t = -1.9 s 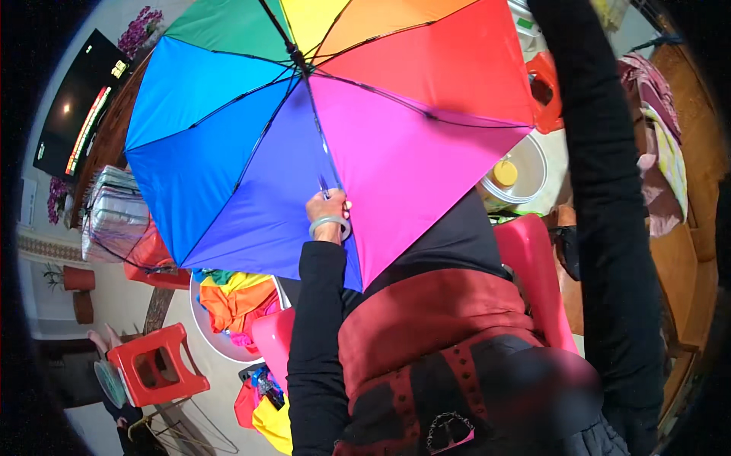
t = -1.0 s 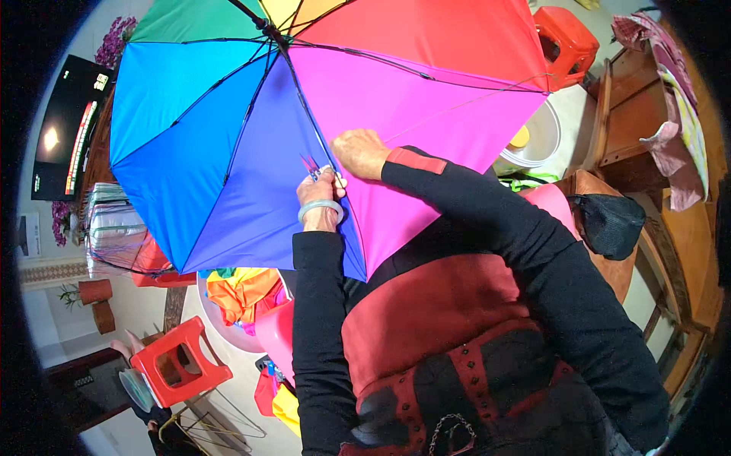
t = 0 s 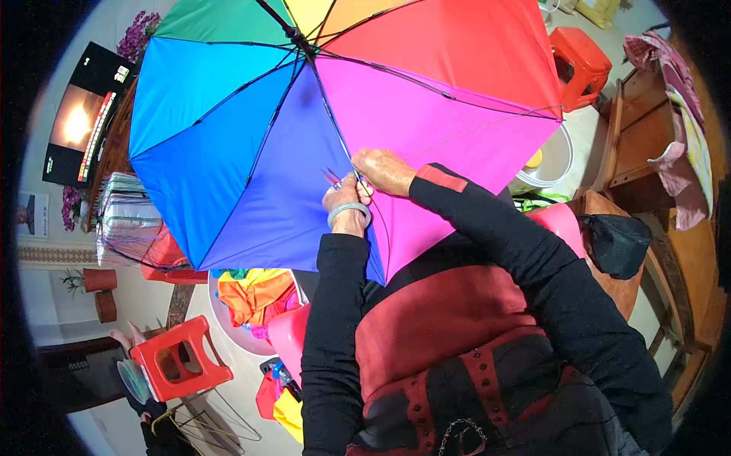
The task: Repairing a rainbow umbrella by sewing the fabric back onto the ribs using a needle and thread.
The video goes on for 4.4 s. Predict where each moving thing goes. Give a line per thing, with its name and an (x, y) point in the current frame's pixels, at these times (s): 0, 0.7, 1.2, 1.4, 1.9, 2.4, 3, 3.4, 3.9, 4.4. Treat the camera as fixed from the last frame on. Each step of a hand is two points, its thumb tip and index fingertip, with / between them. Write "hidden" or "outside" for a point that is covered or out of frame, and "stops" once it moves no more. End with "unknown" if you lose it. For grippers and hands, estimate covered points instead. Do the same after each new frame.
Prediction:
needle and thread: (355, 169) (361, 169) (356, 163) (373, 102) (528, 65) (367, 152) (358, 169) (353, 164) (354, 164) (362, 157)
right hand: (363, 171)/(364, 166) (366, 172)/(366, 169) (363, 158)/(366, 160) (380, 97)/(385, 101) (531, 48)/(521, 54) (368, 152)/(372, 148) (366, 173)/(367, 168) (361, 171)/(365, 166) (362, 171)/(367, 165) (372, 167)/(372, 161)

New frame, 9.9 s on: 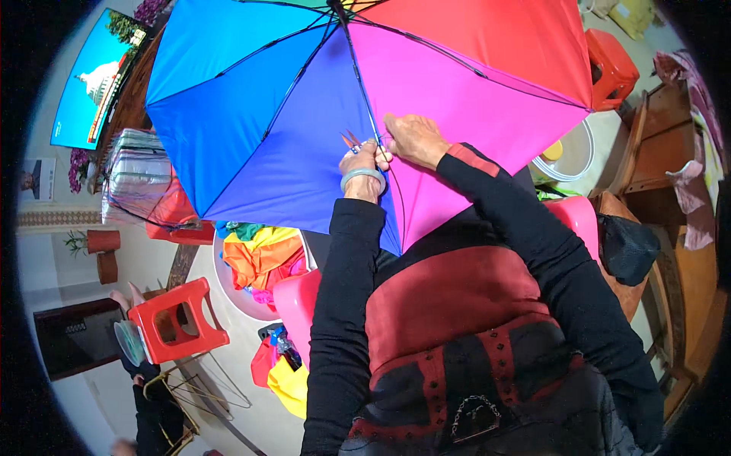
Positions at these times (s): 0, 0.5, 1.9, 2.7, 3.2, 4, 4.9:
blue thread snips: (354, 146) (358, 142) (350, 138) (331, 139) (340, 135) (374, 120) (334, 138)
needle and thread: (387, 125) (384, 116) (559, 37) (387, 121) (378, 119) (491, 2) (362, 123)
left hand: (371, 140)/(375, 143) (375, 137)/(379, 142) (372, 144)/(366, 150) (354, 124)/(360, 128) (355, 130)/(358, 136) (372, 135)/(360, 135) (346, 131)/(348, 137)
right hand: (397, 135)/(396, 127) (390, 117)/(395, 117) (566, 31)/(558, 35) (400, 108)/(394, 107) (383, 106)/(378, 111) outside (362, 120)/(361, 123)

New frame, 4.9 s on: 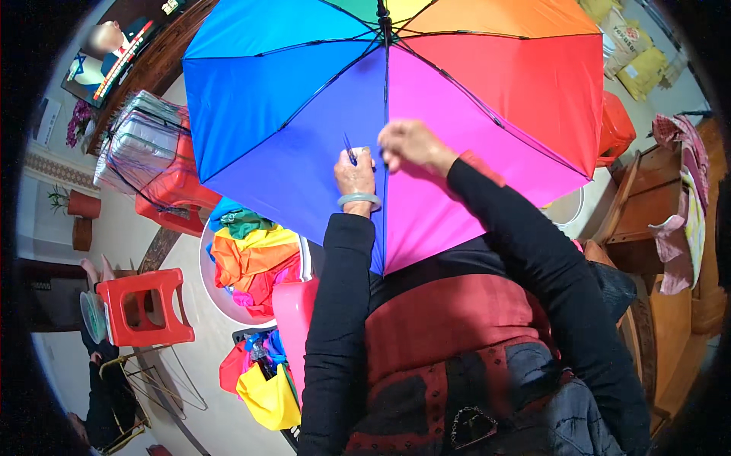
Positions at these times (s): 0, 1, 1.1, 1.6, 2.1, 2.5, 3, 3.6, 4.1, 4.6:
rainbow umbrella: (387, 47) (389, 47) (389, 48) (389, 48) (389, 50) (388, 49) (383, 50) (400, 56) (399, 47) (392, 43)
blue thread snips: (351, 153) (382, 151) (381, 150) (380, 164) (381, 165) (386, 166) (379, 164) (316, 149) (387, 154) (397, 157)
needle and thread: (383, 144) (561, 62) (566, 64) (570, 64) (574, 72) (570, 89) (626, 90) (662, 114) (573, 119) (572, 144)
left hand: (364, 148)/(363, 155) (391, 159)/(383, 157) (386, 162)/(378, 158) (380, 177)/(371, 170) (384, 178)/(373, 172) (383, 177)/(375, 171) (378, 176)/(368, 173) (307, 161)/(298, 157) (399, 163)/(377, 163) (394, 170)/(383, 171)
right hand: (384, 141)/(382, 144) (577, 56)/(565, 49) (584, 59)/(571, 51) (591, 63)/(577, 52) (601, 70)/(583, 55) (607, 80)/(585, 63) (661, 93)/(647, 71) (672, 115)/(669, 107) (580, 121)/(581, 119) (579, 148)/(577, 147)

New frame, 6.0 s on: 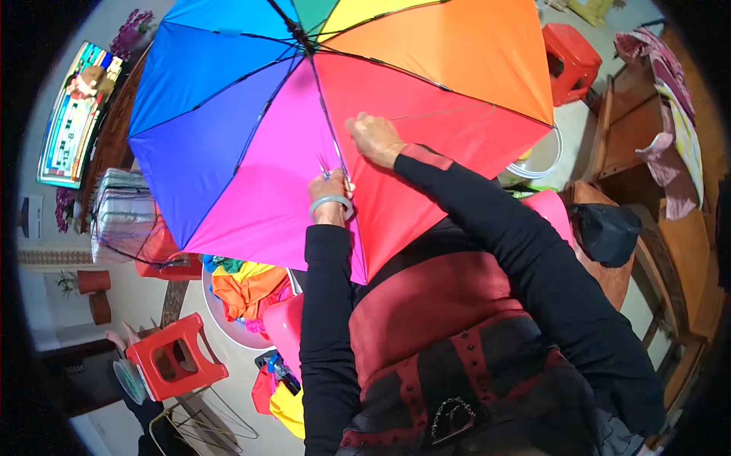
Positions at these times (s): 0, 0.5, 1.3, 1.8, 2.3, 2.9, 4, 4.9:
needle and thread: (352, 123) (345, 157) (344, 151) (349, 152) (350, 153) (346, 156) (336, 157) (368, 158)
right hand: (356, 133)/(357, 132) (355, 166)/(353, 162) (349, 159)/(352, 158) (355, 161)/(358, 161) (356, 161)/(359, 164) (355, 163)/(356, 167) (345, 162)/(347, 158) (383, 148)/(383, 148)

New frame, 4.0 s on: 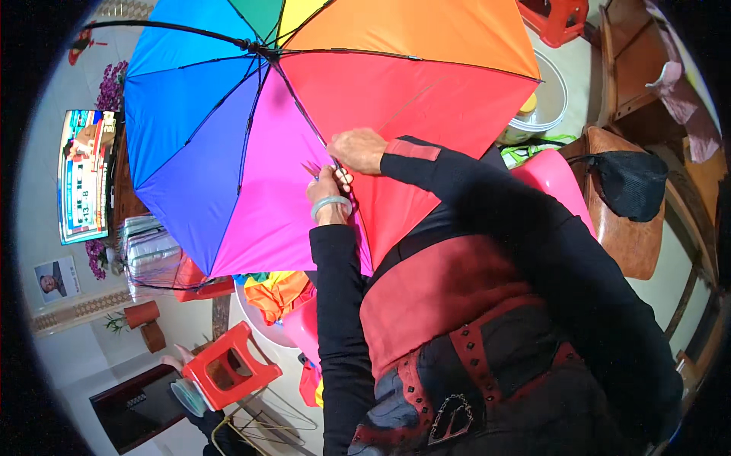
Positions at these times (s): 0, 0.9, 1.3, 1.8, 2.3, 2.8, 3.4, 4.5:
needle and thread: (330, 153) (353, 151) (335, 145) (336, 152) (338, 148) (342, 146) (337, 145) (346, 148)
left hand: (328, 165)/(334, 167) (342, 158)/(346, 163) (334, 162)/(339, 164) (333, 161)/(340, 163) (331, 165)/(337, 168) (329, 167)/(333, 170) (332, 164)/(338, 166) (338, 159)/(343, 160)
right hand: (339, 155)/(342, 151) (365, 137)/(365, 137) (346, 150)/(346, 145) (347, 159)/(347, 151) (350, 154)/(350, 147) (356, 156)/(352, 144) (343, 148)/(347, 145) (352, 149)/(354, 149)

